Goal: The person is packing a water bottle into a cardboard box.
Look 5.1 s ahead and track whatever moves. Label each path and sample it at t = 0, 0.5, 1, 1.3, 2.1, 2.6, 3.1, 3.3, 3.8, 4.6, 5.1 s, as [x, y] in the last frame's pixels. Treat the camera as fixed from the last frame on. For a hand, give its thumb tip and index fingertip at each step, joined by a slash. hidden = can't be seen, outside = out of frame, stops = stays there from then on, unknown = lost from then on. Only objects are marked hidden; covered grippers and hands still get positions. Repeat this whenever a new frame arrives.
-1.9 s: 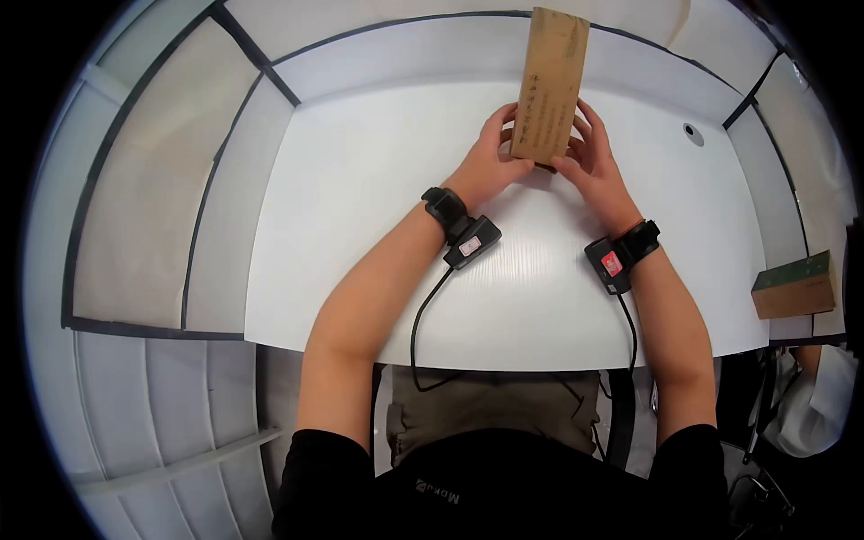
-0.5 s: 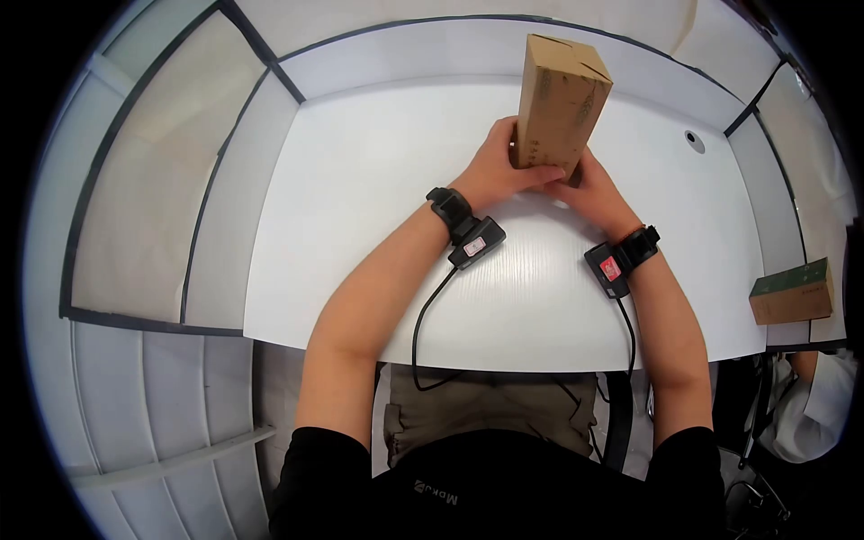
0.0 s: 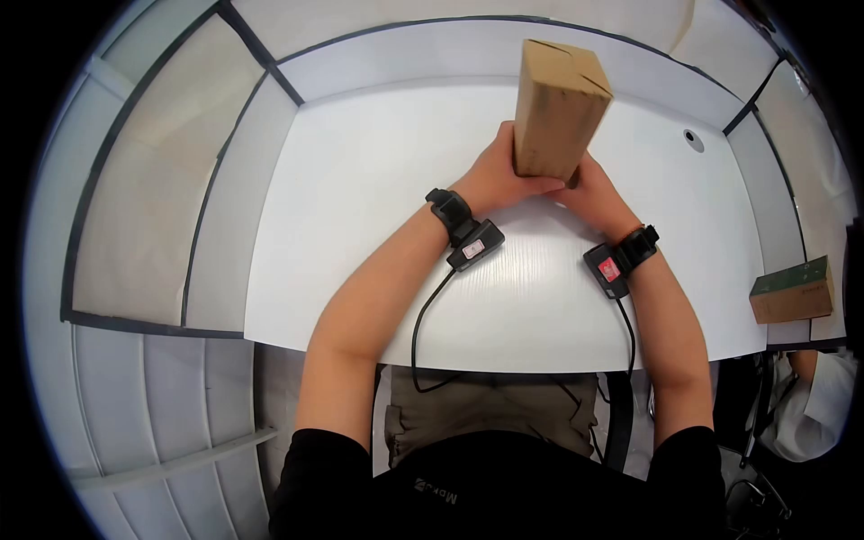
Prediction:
closed brown and green cardboard box: [558, 111] [539, 116] [488, 124] [463, 151] [469, 165] [473, 166] [477, 167] [477, 170] [480, 183] [513, 169] [733, 242]
left hand: [559, 185]/[532, 130] [561, 118]/[542, 13] [476, 111]/[474, 45] [414, 172]/[402, 110] [425, 202]/[420, 145] [434, 204]/[425, 147] [432, 206]/[418, 151] [431, 207]/[419, 153] [433, 221]/[429, 161] [461, 218]/[453, 152] [508, 221]/[504, 169]
right hand: [544, 191]/[547, 140] [539, 194]/[541, 147] [572, 191]/[555, 132] [554, 181]/[547, 132] [554, 185]/[538, 133] [538, 177]/[541, 129] [565, 148]/[546, 119] [568, 136]/[535, 123] [566, 162]/[533, 153] [579, 151]/[578, 135] [766, 255]/[801, 231]

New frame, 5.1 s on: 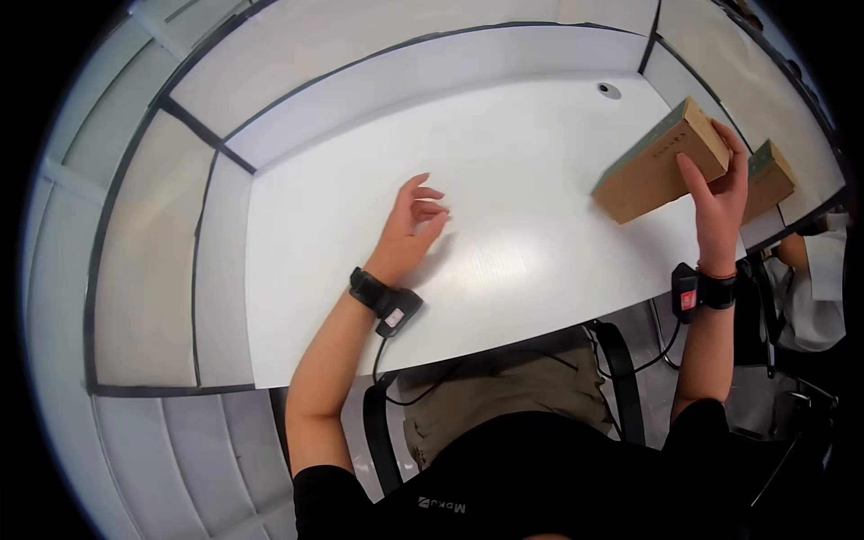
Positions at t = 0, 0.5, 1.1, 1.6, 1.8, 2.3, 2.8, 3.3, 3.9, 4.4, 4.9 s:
closed brown and green cardboard box: [659, 163] [688, 170] [744, 206] stops
foldable brown and green cardboard box with loose flaps: hidden hidden hidden hidden hidden hidden hidden [763, 277] [807, 337] [497, 181] [369, 147]
pale green water bottle with gray lid: hidden hidden hidden hidden hidden hidden [775, 262] [775, 276] [797, 376] [595, 185] [404, 189]
left hand: [443, 218]/[428, 177] [443, 223]/[439, 189] [443, 227]/[447, 207] [443, 228]/[449, 212] [444, 228]/[448, 212] [443, 228]/[448, 213] [446, 227]/[449, 213] [442, 228]/[447, 214] [441, 227]/[445, 213] [481, 249]/[476, 201] [371, 150]/[383, 151]
right hand: [681, 157]/[713, 120] [658, 198]/[684, 174] [711, 230]/[735, 222] [772, 275]/[772, 273] [776, 263]/[782, 258] [767, 255]/[774, 240] [782, 269]/[779, 261] [780, 302]/[774, 294] [771, 404]/[784, 368] [661, 227]/[640, 194] [443, 221]/[435, 198]

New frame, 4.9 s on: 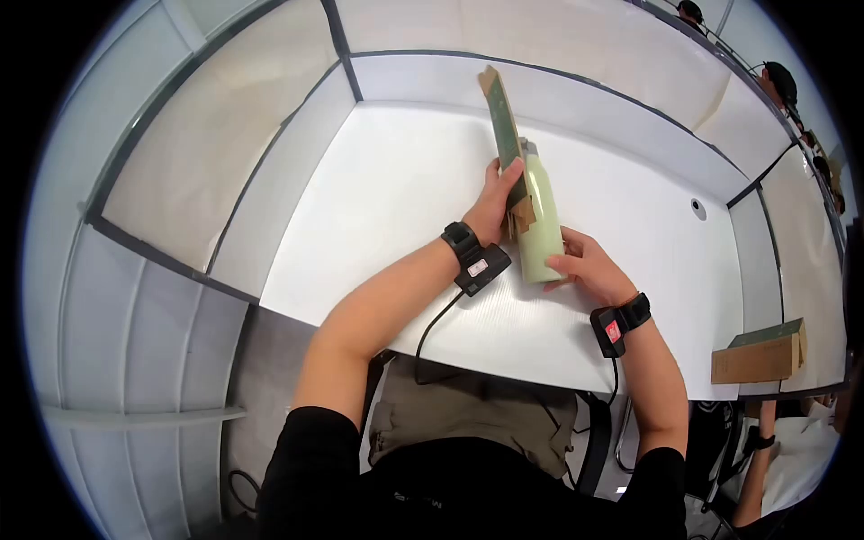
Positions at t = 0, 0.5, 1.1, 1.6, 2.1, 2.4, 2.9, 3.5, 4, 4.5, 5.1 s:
foldable brown and green cardboard box with loose flaps: [508, 151] [520, 182] [546, 170] [531, 164] [556, 174] [561, 173] [566, 171] [570, 171] [571, 171] [579, 174] [591, 181]
pale green water bottle with gray lid: [537, 213] [551, 194] [658, 182] stops
left hand: [518, 158]/[509, 159] [504, 145]/[542, 162] [540, 188]/[537, 166] [527, 165]/[530, 160] [555, 187]/[539, 162] [570, 228]/[545, 155] [559, 222]/[550, 171] [566, 206]/[553, 177] [558, 224]/[550, 175] [564, 214]/[553, 178] [555, 215]/[565, 196]
right hand: [547, 257]/[539, 230] [555, 261]/[563, 207] [629, 206]/[650, 195] [637, 212]/[672, 201] [573, 232]/[592, 186] [586, 228]/[591, 189] [583, 227]/[583, 190] [592, 230]/[591, 191] [593, 236]/[588, 192] [588, 232]/[584, 194] [570, 235]/[576, 202]

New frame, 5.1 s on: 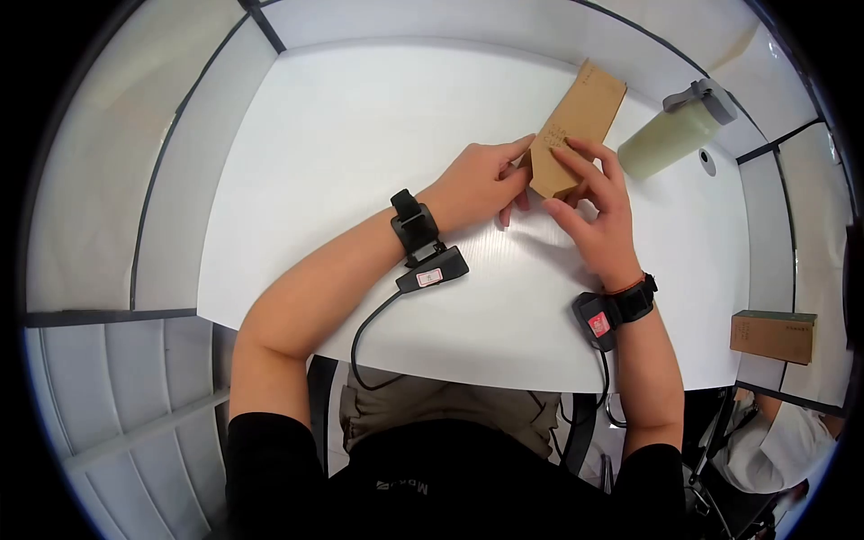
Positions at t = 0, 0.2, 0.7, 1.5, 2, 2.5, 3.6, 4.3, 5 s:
foldable brown and green cardboard box with loose flaps: [578, 123] [577, 123] [576, 124] [578, 118] [580, 119] [580, 120] [562, 111] [570, 104] [510, 74]
left hand: [526, 170]/[540, 141] [527, 176]/[538, 143] [525, 181]/[535, 146] [532, 180]/[532, 143] [541, 153]/[536, 144] [536, 163]/[540, 143] [541, 194]/[544, 139] [554, 182]/[519, 217] [528, 152]/[509, 189]
right hand: [547, 200]/[555, 153] [560, 187]/[559, 148] [573, 181]/[560, 150] [560, 184]/[590, 122] [578, 191]/[574, 129] [580, 184]/[573, 145] [633, 158]/[621, 163] [626, 159]/[612, 168] [636, 151]/[665, 149]

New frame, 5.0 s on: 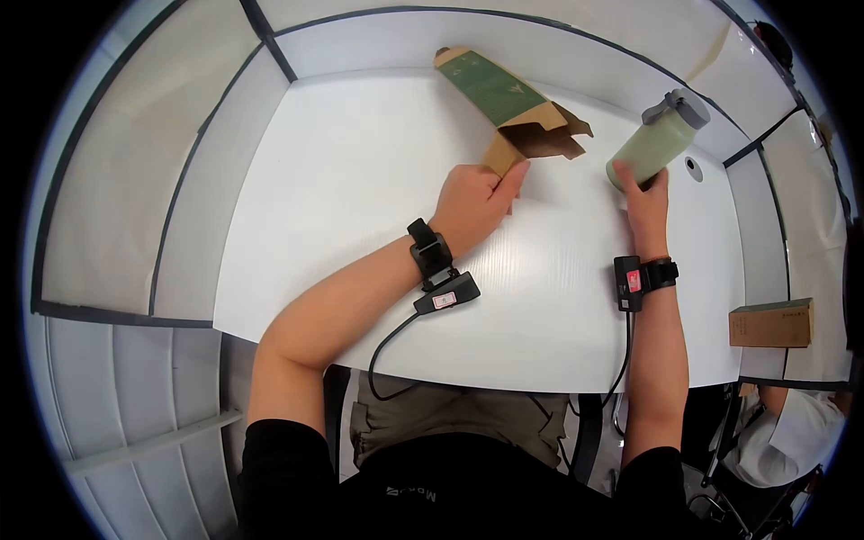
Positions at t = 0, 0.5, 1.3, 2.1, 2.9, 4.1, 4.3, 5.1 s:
foldable brown and green cardboard box with loose flaps: [506, 100] [489, 88] [447, 64] [439, 57] [512, 106] [534, 131] [545, 135] [544, 137]
pale green water bottle with gray lid: [656, 142] [638, 166] [562, 153] [561, 157] [561, 174] [541, 190] [547, 190] hidden
left hand: [525, 169]/[510, 204] [500, 142]/[506, 158] [491, 143]/[492, 126] [476, 127]/[479, 106] [518, 181]/[526, 171] [529, 153]/[497, 129] [531, 175]/[513, 123] [519, 196]/[522, 123]
right hand: [623, 163]/[651, 159] [591, 188]/[612, 158] [587, 202]/[600, 162] [579, 207]/[597, 162] [575, 194]/[580, 165] [556, 208]/[561, 152] [557, 205]/[572, 148] [557, 219]/[562, 153]

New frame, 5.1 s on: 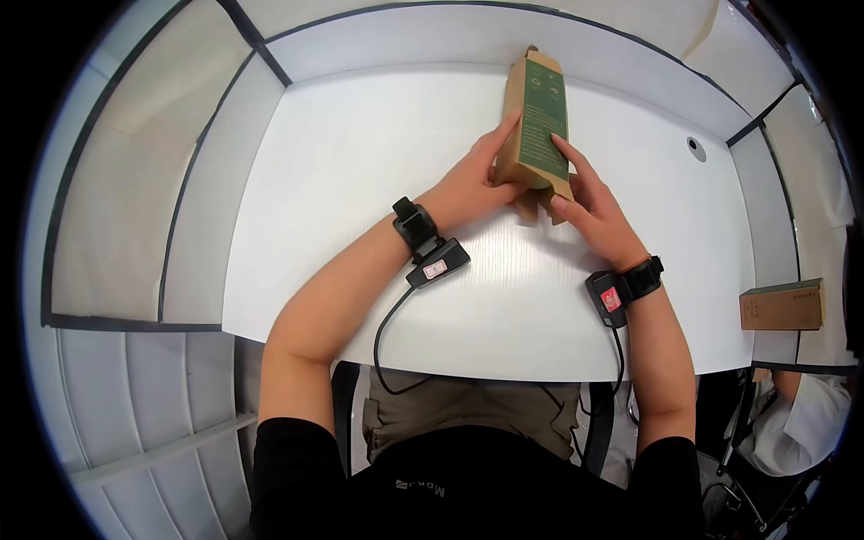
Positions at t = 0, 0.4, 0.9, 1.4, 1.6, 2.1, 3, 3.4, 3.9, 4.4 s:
foldable brown and green cardboard box with loose flaps: [535, 124] [541, 125] [544, 126] [549, 123] [549, 124] [551, 123] [551, 123] [575, 115] [573, 129] [560, 136]
pale green water bottle with gray lid: hidden hidden hidden hidden hidden hidden hidden hidden [599, 86] [571, 89]
left hand: [514, 185]/[513, 112] [511, 198]/[525, 124] [514, 185]/[513, 125] [521, 196]/[525, 130] [522, 197]/[525, 130] [527, 198]/[523, 130] [545, 156]/[525, 161] [541, 197]/[526, 144] [539, 193]/[520, 116] [563, 126]/[520, 34]
right hand: [552, 206]/[555, 138] [549, 197]/[555, 136] [555, 215]/[560, 132] [550, 191]/[564, 131] [554, 191]/[563, 132] [564, 187]/[564, 130] [564, 157]/[584, 133] [564, 162]/[576, 135] [540, 206]/[554, 147] [580, 179]/[562, 142]

